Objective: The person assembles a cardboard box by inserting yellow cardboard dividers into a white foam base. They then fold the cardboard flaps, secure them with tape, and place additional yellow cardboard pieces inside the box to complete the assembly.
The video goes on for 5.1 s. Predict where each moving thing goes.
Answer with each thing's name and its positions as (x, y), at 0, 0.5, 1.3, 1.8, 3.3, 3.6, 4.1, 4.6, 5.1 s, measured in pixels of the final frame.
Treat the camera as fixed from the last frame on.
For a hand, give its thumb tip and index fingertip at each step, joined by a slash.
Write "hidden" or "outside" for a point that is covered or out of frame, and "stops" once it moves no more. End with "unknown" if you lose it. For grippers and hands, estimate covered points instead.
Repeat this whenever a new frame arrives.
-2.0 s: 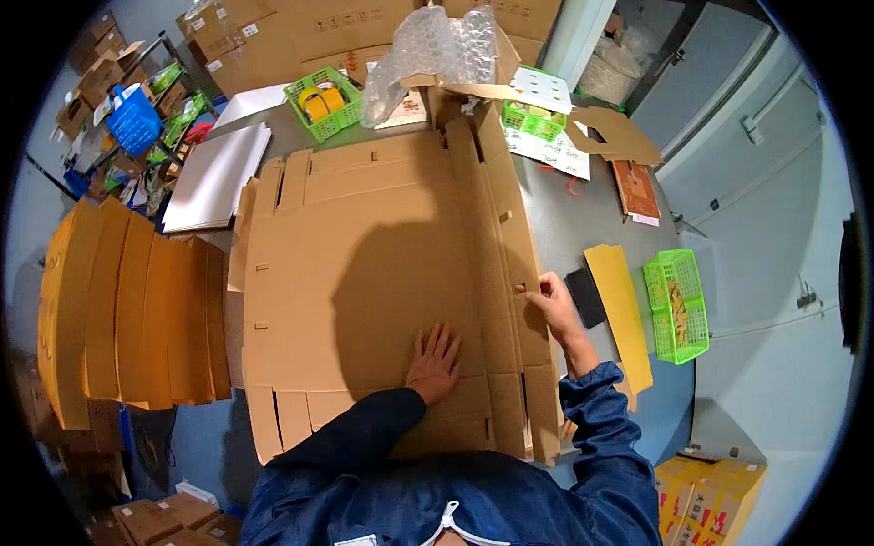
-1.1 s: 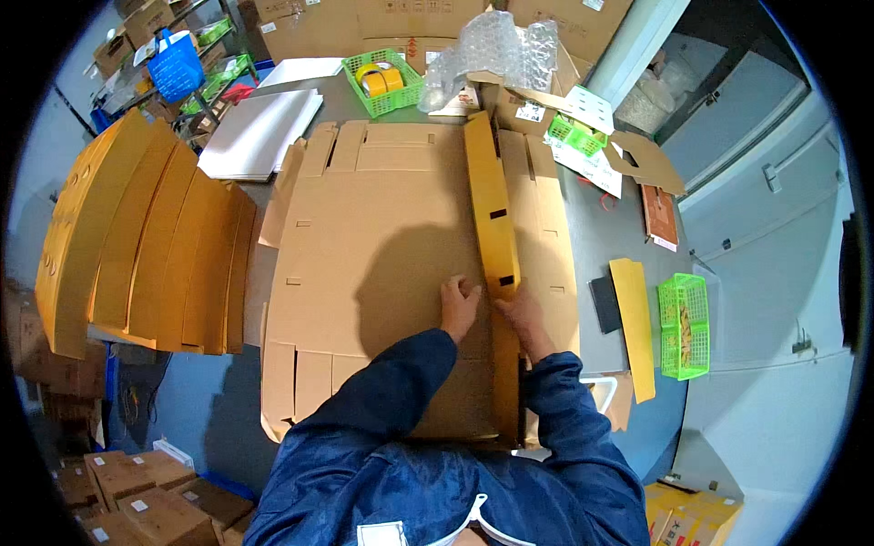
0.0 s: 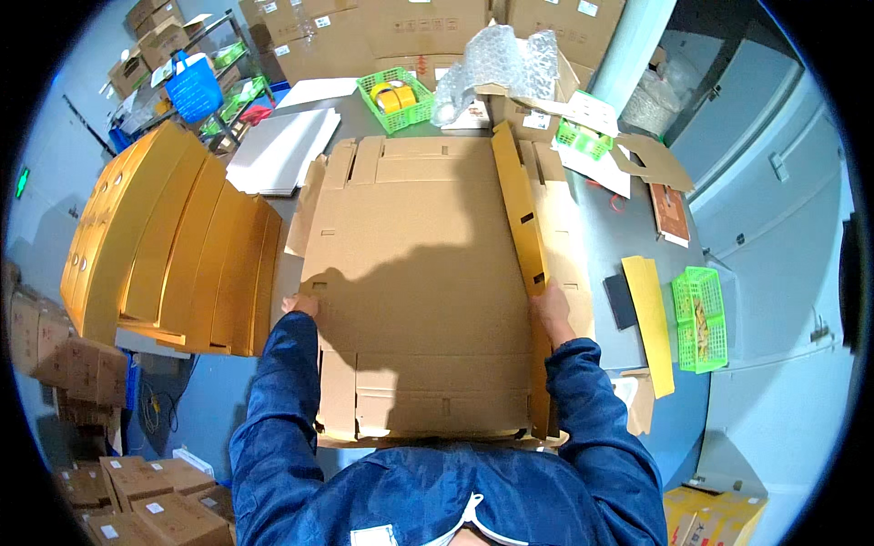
left hand: (313, 296)/(296, 298) (305, 303)/(291, 301) (319, 291)/(307, 266) (341, 278)/(329, 275) (330, 368)/(354, 351) (355, 375)/(365, 364) (414, 370)/(408, 362) (417, 369)/(413, 357) (466, 362)/(468, 343)
right hand: (534, 294)/(545, 288) (530, 293)/(542, 286) (531, 293)/(541, 288) (533, 294)/(541, 286) (560, 371)/(541, 356) (530, 354)/(532, 348) (486, 366)/(492, 358) (473, 376)/(472, 368) (485, 417)/(480, 380)

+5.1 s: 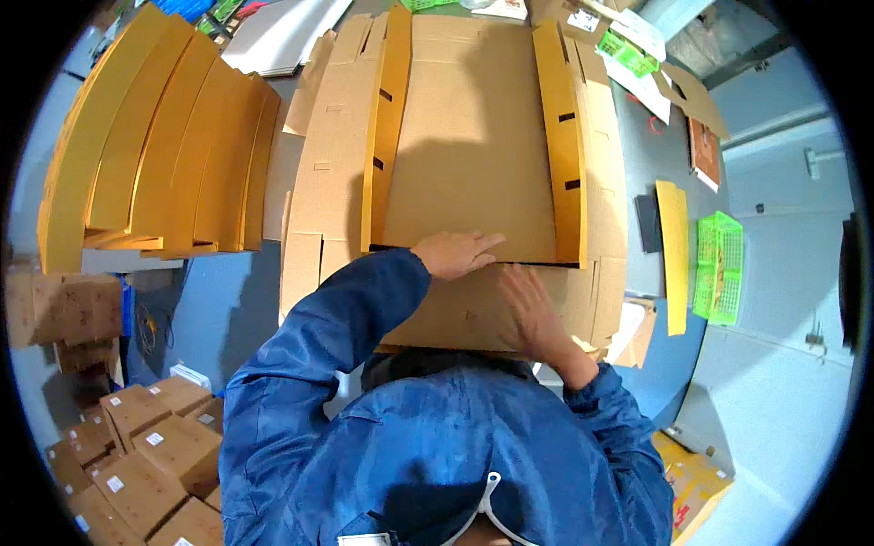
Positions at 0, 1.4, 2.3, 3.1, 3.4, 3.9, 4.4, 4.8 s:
yellow and brown foldable cardboard box: (472, 147) (478, 155) (472, 159) (475, 149) (443, 174) (485, 187) (486, 197) (492, 194)
left hand: (493, 258)/(494, 237) (393, 281)/(405, 246) (377, 265)/(392, 262) (463, 341)/(468, 321) (416, 339)/(419, 320) (318, 309)/(320, 293) (358, 249)/(358, 243) (375, 303)/(374, 301)
right hand: (506, 323)/(507, 280) (543, 311)/(542, 285) (531, 303)/(531, 300) (628, 204)/(623, 179) (449, 259)/(435, 230) (571, 266)/(561, 253) (556, 340)/(552, 336) (542, 352)/(543, 352)

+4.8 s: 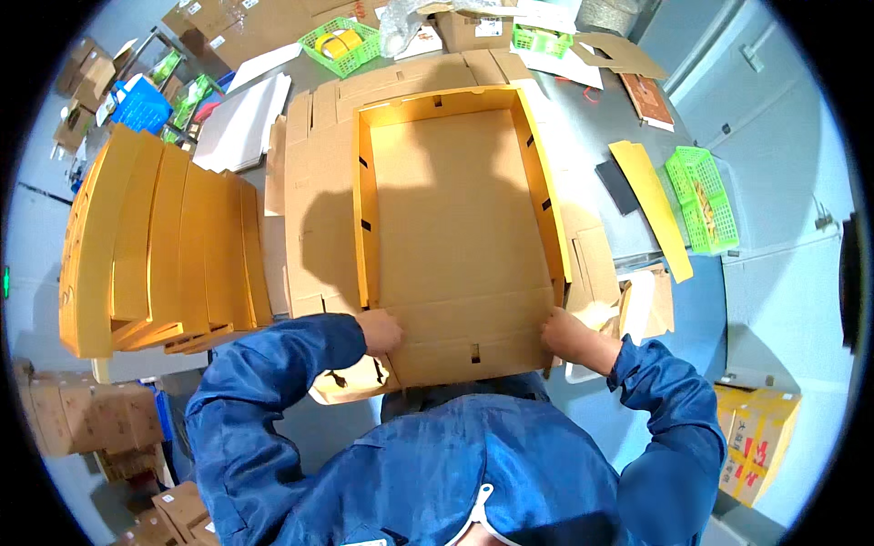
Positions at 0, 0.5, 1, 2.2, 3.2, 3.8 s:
yellow and brown foldable cardboard box: (457, 216) (445, 191) (446, 185) (449, 188) (436, 213) (446, 224)
left hand: (385, 346)/(385, 345) (417, 293)/(417, 284) (447, 265)/(442, 259) (466, 274)/(469, 271) (411, 356)/(406, 317) (390, 344)/(392, 341)
right hand: (554, 343)/(556, 343) (493, 274)/(497, 269) (496, 275)/(496, 270) (481, 349)/(464, 331) (556, 315)/(544, 288) (543, 308)/(540, 305)

